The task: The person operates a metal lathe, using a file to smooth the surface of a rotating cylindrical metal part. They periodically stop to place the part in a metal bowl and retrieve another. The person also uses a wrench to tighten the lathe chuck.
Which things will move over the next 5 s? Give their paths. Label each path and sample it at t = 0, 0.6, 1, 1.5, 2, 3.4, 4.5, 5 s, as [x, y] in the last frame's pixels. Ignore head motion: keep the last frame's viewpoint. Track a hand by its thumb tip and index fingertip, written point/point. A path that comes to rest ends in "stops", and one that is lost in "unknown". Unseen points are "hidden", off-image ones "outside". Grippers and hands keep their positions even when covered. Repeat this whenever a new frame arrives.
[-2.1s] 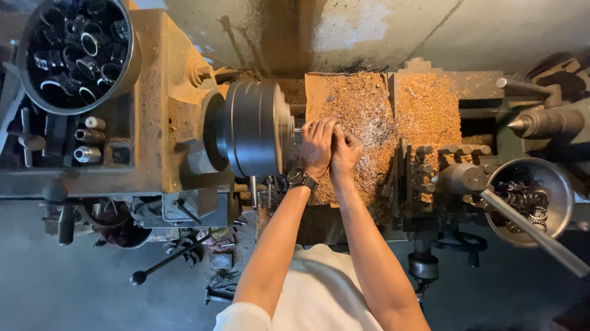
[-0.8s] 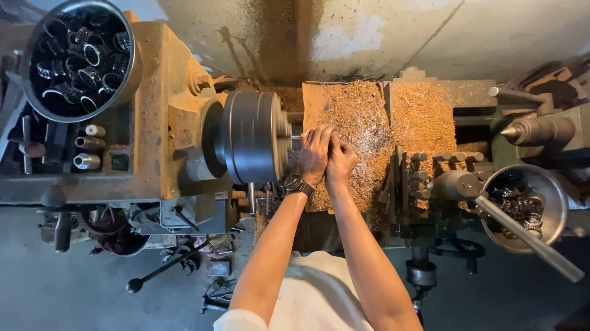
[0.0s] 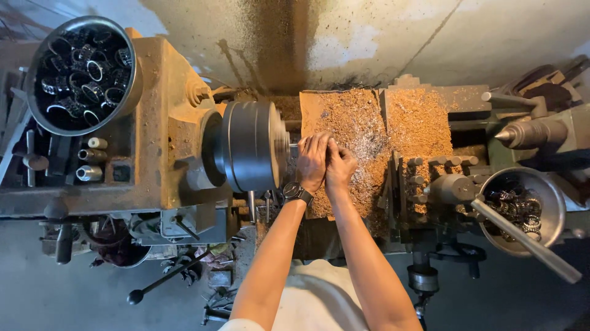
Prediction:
left hand: [328, 144]/[329, 132] [328, 145]/[330, 133] [327, 146]/[330, 132] [328, 144]/[330, 131] [327, 145]/[329, 131] [326, 145]/[328, 131] [333, 188]/[340, 185] [333, 190]/[342, 188]
right hand: [333, 141]/[328, 146] [332, 144]/[326, 146] [334, 141]/[327, 145] [334, 144]/[328, 141] [333, 143]/[326, 145] [332, 140]/[325, 148] [343, 193]/[354, 177] [343, 195]/[346, 180]

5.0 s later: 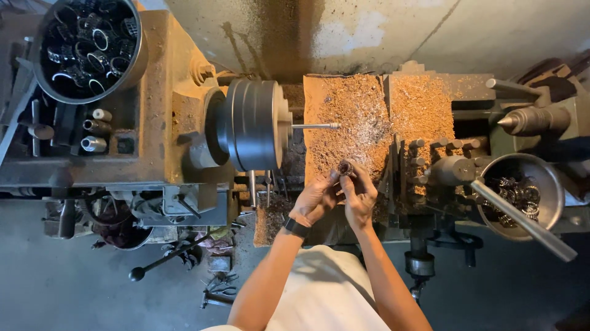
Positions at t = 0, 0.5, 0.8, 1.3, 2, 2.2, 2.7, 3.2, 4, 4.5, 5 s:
patterned metal ring: [345, 168] [345, 152] [335, 130] [335, 126] [335, 126] [335, 126] [334, 125] [335, 125] [336, 123] hidden hidden
left hand: [334, 172]/[343, 171] [338, 158]/[336, 145] [332, 134]/[333, 116] [331, 127]/[333, 116] stops
right hand: [344, 177]/[347, 162] [354, 149]/[352, 143] [336, 132]/[335, 128] [335, 127]/[330, 129] [336, 125]/[329, 129] [336, 127]/[330, 128] [337, 128]/[331, 127] [336, 128]/[330, 129] [337, 125]/[331, 128] [337, 124]/[330, 131] [336, 124]/[329, 134]

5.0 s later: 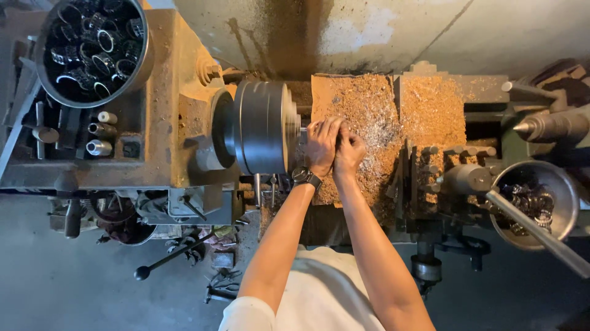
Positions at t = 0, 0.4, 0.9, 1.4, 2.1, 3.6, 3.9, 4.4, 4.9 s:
patterned metal ring: hidden hidden hidden hidden hidden [361, 205] [358, 208] [335, 204] outside
left hand: [338, 130]/[340, 116] [338, 128]/[339, 115] [339, 128]/[341, 116] [338, 129]/[340, 117] [339, 129]/[340, 116] [341, 206]/[343, 198] [344, 210]/[346, 202] [323, 211]/[325, 204] outside
right hand: [344, 125]/[337, 134] [344, 125]/[338, 132] [346, 126]/[337, 131] [345, 127]/[338, 131] [343, 126]/[335, 136] [354, 211]/[368, 193] [354, 213]/[366, 197] [343, 214]/[358, 189] [344, 190]/[346, 176]

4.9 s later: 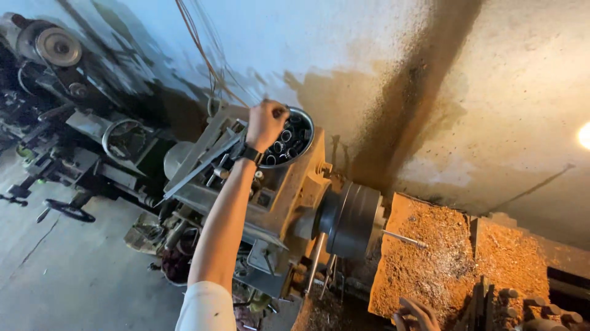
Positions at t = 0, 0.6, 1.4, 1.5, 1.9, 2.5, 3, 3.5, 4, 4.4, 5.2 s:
patterned metal ring: hidden hidden hidden hidden outside [418, 250] [417, 249] stops
left hand: [288, 113]/[284, 109] [391, 309]/[404, 301] outside outside [394, 319]/[395, 313] [407, 254]/[413, 234] [409, 245]/[415, 234] stops
right hand: [403, 310]/[407, 296] outside outside outside outside [416, 247]/[424, 242] [412, 247]/[407, 246] [416, 245]/[406, 247] [414, 247]/[406, 246] stops

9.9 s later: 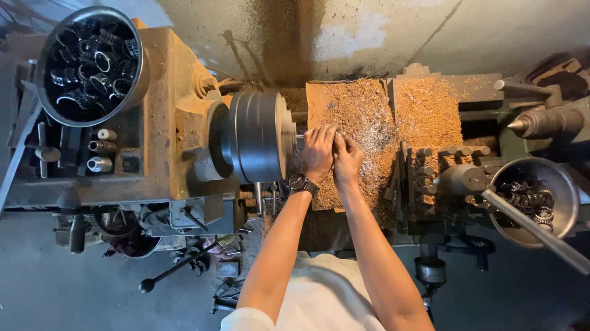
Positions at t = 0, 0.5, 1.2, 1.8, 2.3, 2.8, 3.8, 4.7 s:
patterned metal ring: hidden hidden hidden [357, 173] [349, 189] [351, 173] [341, 134] [340, 133]
left hand: [334, 136]/[336, 123] [334, 135]/[335, 122] [334, 135]/[336, 122] [336, 191]/[337, 181] [333, 191]/[347, 190] [343, 186]/[345, 176] [334, 135]/[336, 123] [335, 135]/[337, 124]
right hand: [340, 134]/[334, 132] [340, 133]/[334, 135] [341, 132]/[334, 135] [354, 176]/[361, 163] [345, 196]/[355, 180] [351, 180]/[351, 167] [340, 136]/[336, 136] [341, 135]/[334, 135]

